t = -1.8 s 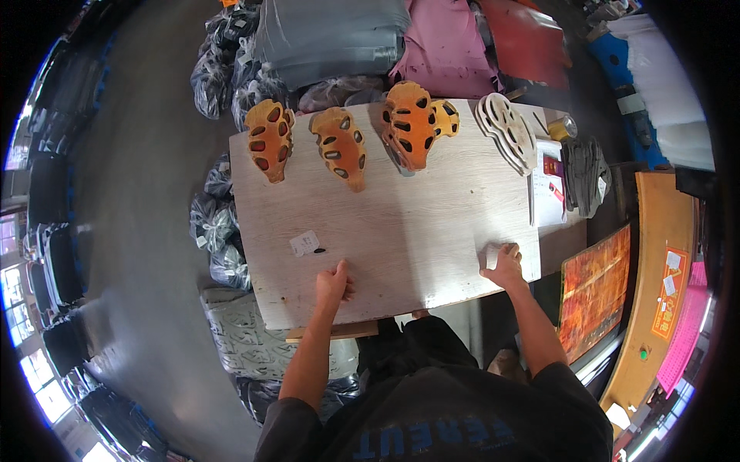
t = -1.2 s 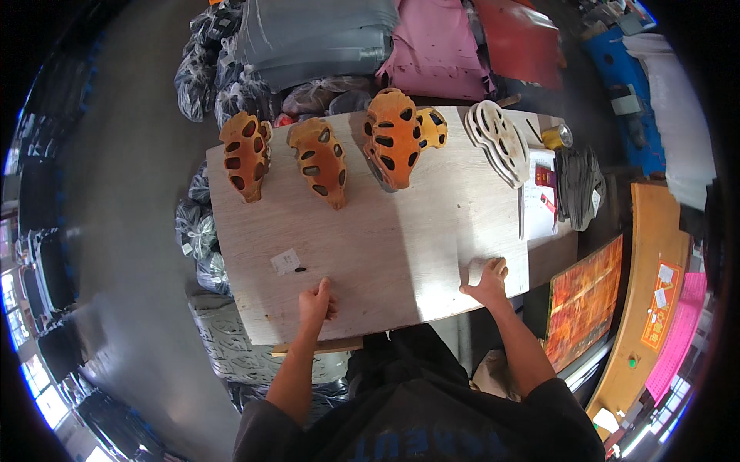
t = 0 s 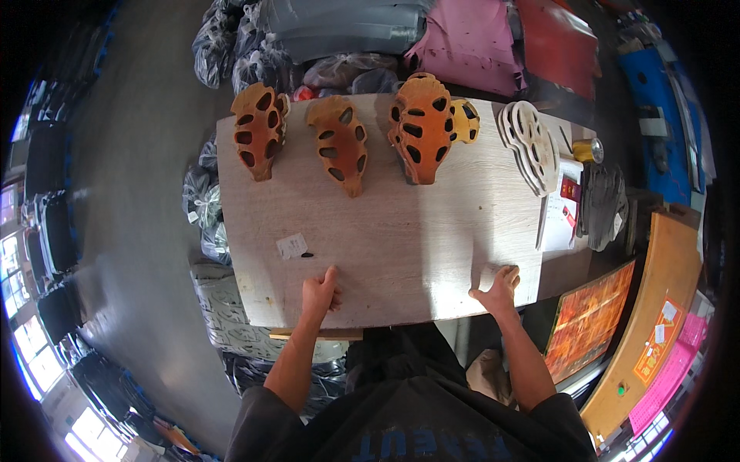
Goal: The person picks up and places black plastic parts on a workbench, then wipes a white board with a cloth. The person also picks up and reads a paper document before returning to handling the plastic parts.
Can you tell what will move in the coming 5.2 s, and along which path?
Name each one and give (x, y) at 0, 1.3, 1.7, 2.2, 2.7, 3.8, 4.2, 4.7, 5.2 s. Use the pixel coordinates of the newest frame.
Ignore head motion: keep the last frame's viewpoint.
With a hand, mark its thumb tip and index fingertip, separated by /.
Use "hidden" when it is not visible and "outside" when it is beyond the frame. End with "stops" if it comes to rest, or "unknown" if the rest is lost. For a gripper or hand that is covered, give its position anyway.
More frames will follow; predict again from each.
stack of orange-tan perforated shoe uppers: (339, 143) (339, 143) (339, 143) (338, 134) (330, 157) (307, 192) (298, 164) (301, 146) (313, 142)
left hand: (334, 267)/(338, 291) (333, 266)/(336, 290) (335, 268)/(338, 289) (365, 133)/(311, 121) (356, 138)/(324, 135) (338, 171)/(313, 166) (333, 147)/(298, 132) (331, 127)/(296, 103) (350, 128)/(312, 100)

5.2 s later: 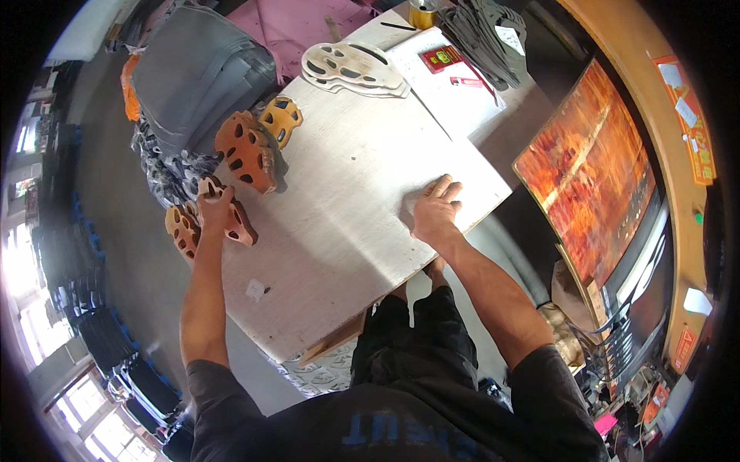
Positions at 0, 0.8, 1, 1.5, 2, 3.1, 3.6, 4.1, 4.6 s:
stack of orange-tan perforated shoe uppers: (229, 213) (243, 150) stops
stack of orange-brown perforated shoe uppers: (183, 230) (183, 230) (183, 230) (183, 230) (183, 230) (198, 226) (216, 211) (233, 197) (230, 200)
left hand: (232, 188)/(207, 189) (260, 136)/(213, 128) (265, 144)/(217, 137) (270, 132)/(228, 139) (207, 218)/(178, 225) (192, 217)/(198, 223) (213, 201)/(216, 210) (228, 187)/(224, 199) (396, 277)/(370, 247)
right hand: (427, 221)/(439, 184) (424, 228)/(439, 183) (423, 229)/(439, 183) (425, 233)/(444, 183) (428, 232)/(449, 183) (423, 236)/(446, 186) (423, 238)/(445, 184) (422, 235)/(441, 185) (416, 228)/(434, 182)

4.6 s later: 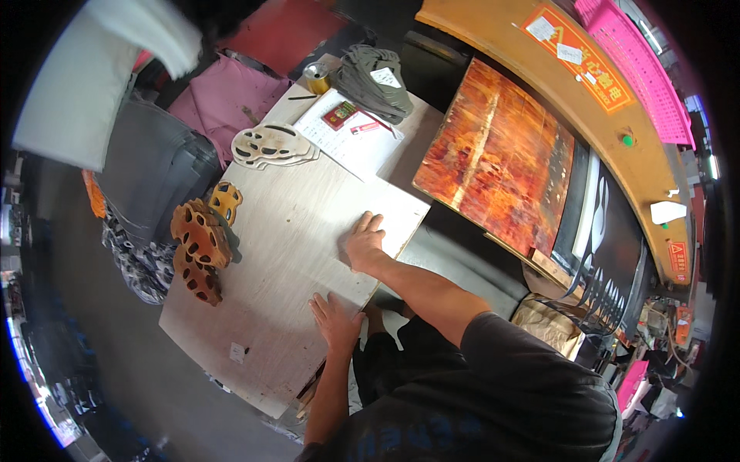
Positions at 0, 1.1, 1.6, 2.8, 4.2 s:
left hand: (356, 313)/(325, 293) (350, 307)/(322, 285) (355, 312)/(353, 316) (667, 408)/(655, 398) (542, 241)/(535, 228)
right hand: (359, 266)/(363, 221) (461, 372)/(462, 370) (464, 363)/(462, 363) (479, 365)/(476, 365) (618, 312)/(621, 310)

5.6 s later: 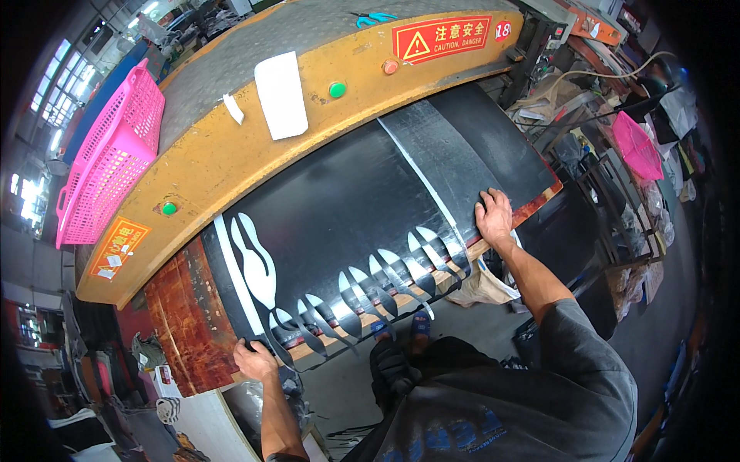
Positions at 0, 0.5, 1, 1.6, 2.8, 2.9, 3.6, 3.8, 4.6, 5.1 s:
left hand: (252, 343)/(241, 340) (252, 343)/(240, 341) (252, 343)/(241, 341) (252, 343)/(241, 341) (259, 337)/(247, 335) (260, 337)/(247, 335) (247, 330)/(240, 337) (240, 328)/(228, 325) (446, 352)/(441, 351) (499, 318)/(495, 320)

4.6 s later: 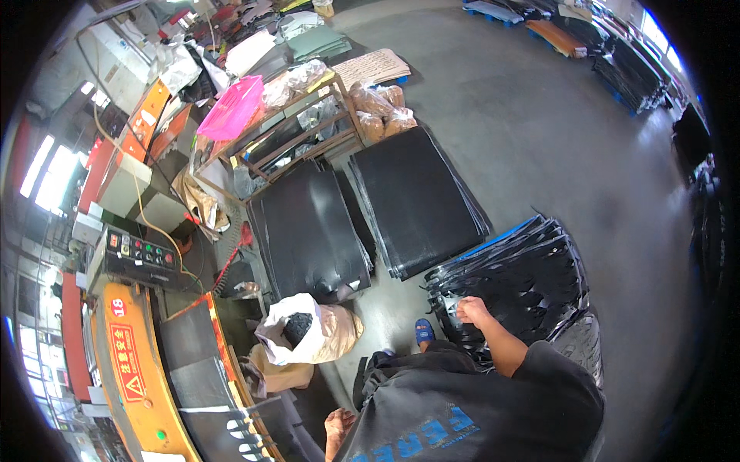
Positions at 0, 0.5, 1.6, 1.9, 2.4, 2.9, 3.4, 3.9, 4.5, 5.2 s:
left hand: (344, 410)/(346, 410) (334, 347)/(334, 352) (421, 154)/(425, 157) (413, 121)/(414, 125) (369, 112)/(372, 115) (324, 100)/(330, 109) (328, 95)/(335, 102) (334, 96)/(337, 102) stops
right hand: (458, 302)/(457, 305) (464, 343)/(466, 339) (519, 154)/(519, 156) (518, 130)/(518, 134) (482, 92)/(483, 94) (360, 47)/(359, 50) (300, 70)/(297, 73) (297, 77)/(296, 79) (297, 75)/(293, 78) (296, 70)/(295, 71)

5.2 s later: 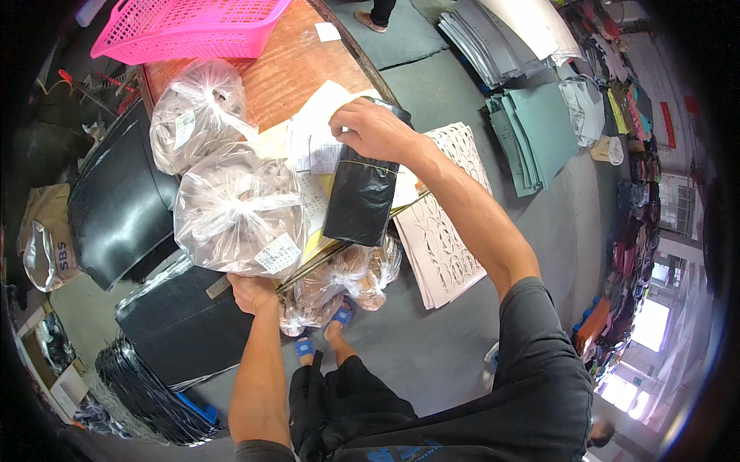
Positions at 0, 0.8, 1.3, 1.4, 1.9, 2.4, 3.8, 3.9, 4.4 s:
white printed paper slip: (314, 148) (319, 146) (317, 134) (323, 132) (439, 250) (399, 418) outside outside outside
left hand: (252, 260)/(237, 269) (249, 260)/(237, 269) (249, 259)/(236, 269) (249, 258)/(236, 268) (241, 251)/(235, 263) (252, 333)/(276, 333) outside outside outside
right hand: (346, 136)/(341, 133) (336, 111)/(322, 104) (342, 109)/(338, 106) (353, 96)/(348, 92) (496, 202)/(492, 188) (421, 381)/(417, 367) outside outside outside

